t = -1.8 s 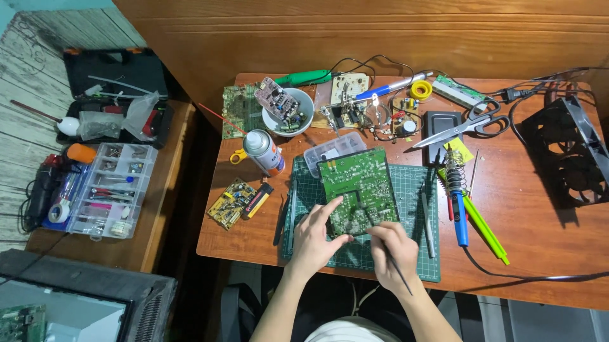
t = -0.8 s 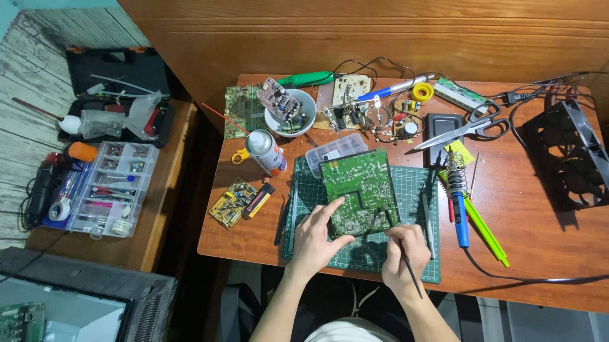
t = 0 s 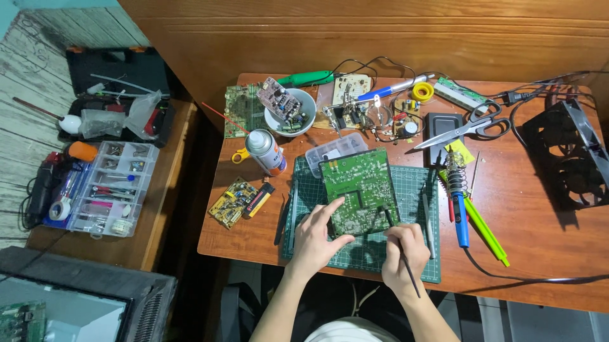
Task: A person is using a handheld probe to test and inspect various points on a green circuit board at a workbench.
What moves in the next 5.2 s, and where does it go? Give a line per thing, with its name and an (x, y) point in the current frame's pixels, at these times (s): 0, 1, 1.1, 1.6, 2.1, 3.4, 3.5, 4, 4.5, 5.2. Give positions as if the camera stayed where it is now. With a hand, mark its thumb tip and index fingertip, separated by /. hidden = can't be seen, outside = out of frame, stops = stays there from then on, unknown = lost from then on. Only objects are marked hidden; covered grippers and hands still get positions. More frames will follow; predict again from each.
thin black brush-like probe: (402, 253) (400, 254) (401, 250) (381, 257) (381, 260) (379, 253) (380, 260) (373, 248) (372, 250) (377, 254)
right hand: (395, 237)/(386, 234) (392, 237)/(384, 232) (396, 234)/(388, 229) (371, 243)/(362, 243) (368, 241)/(361, 244) (370, 240)/(361, 236) (367, 244)/(358, 246) (366, 241)/(356, 229) (363, 244)/(354, 233) (367, 241)/(355, 238)

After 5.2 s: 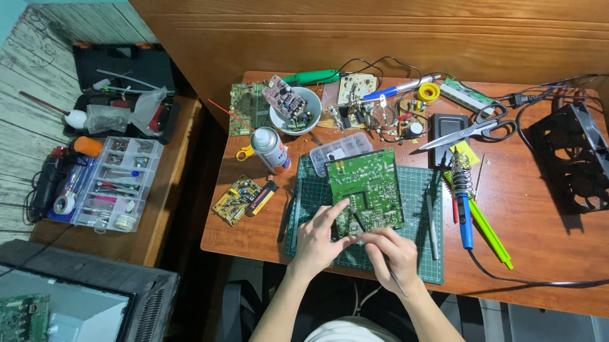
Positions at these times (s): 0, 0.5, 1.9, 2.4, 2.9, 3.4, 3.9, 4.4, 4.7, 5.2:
thin black brush-like probe: (381, 254) (388, 264) (378, 254) (376, 246) (384, 259) (388, 252) (373, 252) (370, 252) (368, 252) (373, 247)
left hand: (355, 237)/(345, 200) (354, 238)/(345, 200) (354, 239)/(344, 200) (355, 237)/(345, 199) (357, 241)/(347, 198) (357, 249)/(339, 197) (361, 243)/(345, 196) (358, 241)/(344, 197) (354, 243)/(343, 196) (359, 245)/(343, 195)
right hand: (370, 241)/(359, 238) (376, 244)/(365, 249) (367, 245)/(359, 236) (370, 245)/(362, 230) (382, 249)/(363, 242) (383, 244)/(369, 238) (363, 244)/(351, 238) (356, 240)/(350, 235) (351, 241)/(354, 238) (364, 237)/(357, 231)

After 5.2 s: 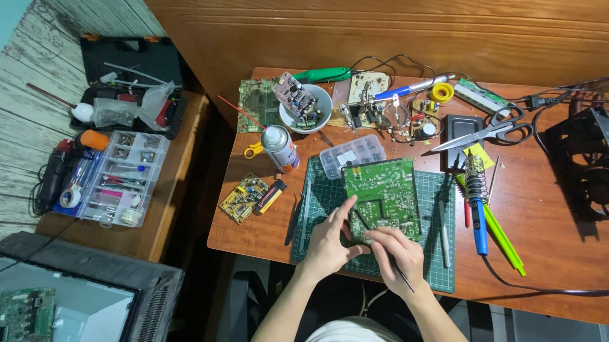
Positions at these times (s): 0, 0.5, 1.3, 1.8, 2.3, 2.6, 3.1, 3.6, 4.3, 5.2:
thin black brush-like probe: (384, 251) (395, 252) (405, 259) (404, 262) (394, 250) (385, 248) (391, 250) (389, 252) (386, 250) (386, 260)
left hand: (369, 248)/(354, 197) (369, 250)/(355, 194) (361, 246)/(353, 200) (359, 242)/(357, 202) (357, 243)/(347, 196) (362, 241)/(334, 190) (364, 245)/(341, 191) stops
right hand: (376, 241)/(367, 234) (395, 239)/(379, 237) (403, 243)/(386, 240) (417, 262)/(382, 247) (402, 254)/(380, 237) (384, 249)/(370, 231) (396, 250)/(377, 235) (391, 248)/(372, 239) (388, 247)/(370, 240) (382, 249)/(369, 257)

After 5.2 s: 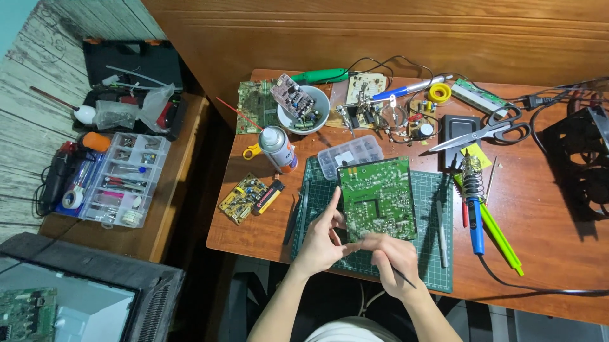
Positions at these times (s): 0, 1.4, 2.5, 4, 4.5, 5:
thin black brush-like probe: (383, 259) (398, 255) (404, 265) (408, 228) (422, 261) (396, 268)
right hand: (378, 248)/(365, 256) (399, 241)/(379, 245) (404, 243)/(384, 256) (395, 233)/(425, 228) (407, 235)/(416, 247) (378, 243)/(385, 254)

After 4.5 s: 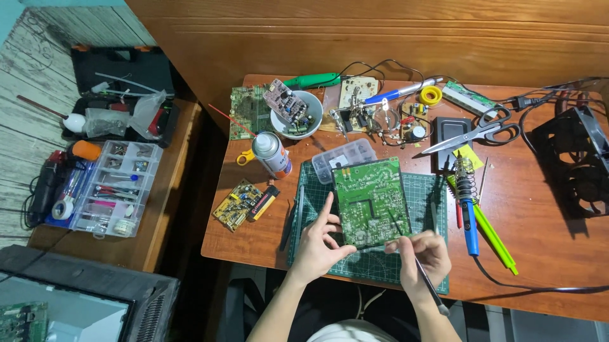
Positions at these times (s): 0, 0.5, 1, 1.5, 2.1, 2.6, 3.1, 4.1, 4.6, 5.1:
thin black brush-like probe: (419, 264) (393, 272) (392, 271) (390, 272) (389, 273) (392, 272) (397, 271) (390, 270) stops
left hand: (355, 250)/(330, 194) (355, 249)/(333, 195) (355, 250)/(338, 198) (355, 249)/(342, 201) (354, 248)/(348, 206) stops
right hand: (404, 238)/(413, 250) (375, 247)/(382, 258) (376, 247)/(383, 259) (374, 248)/(379, 258) (373, 250)/(378, 259) (376, 248)/(382, 260) (380, 247)/(386, 259) (374, 245)/(382, 260) stops

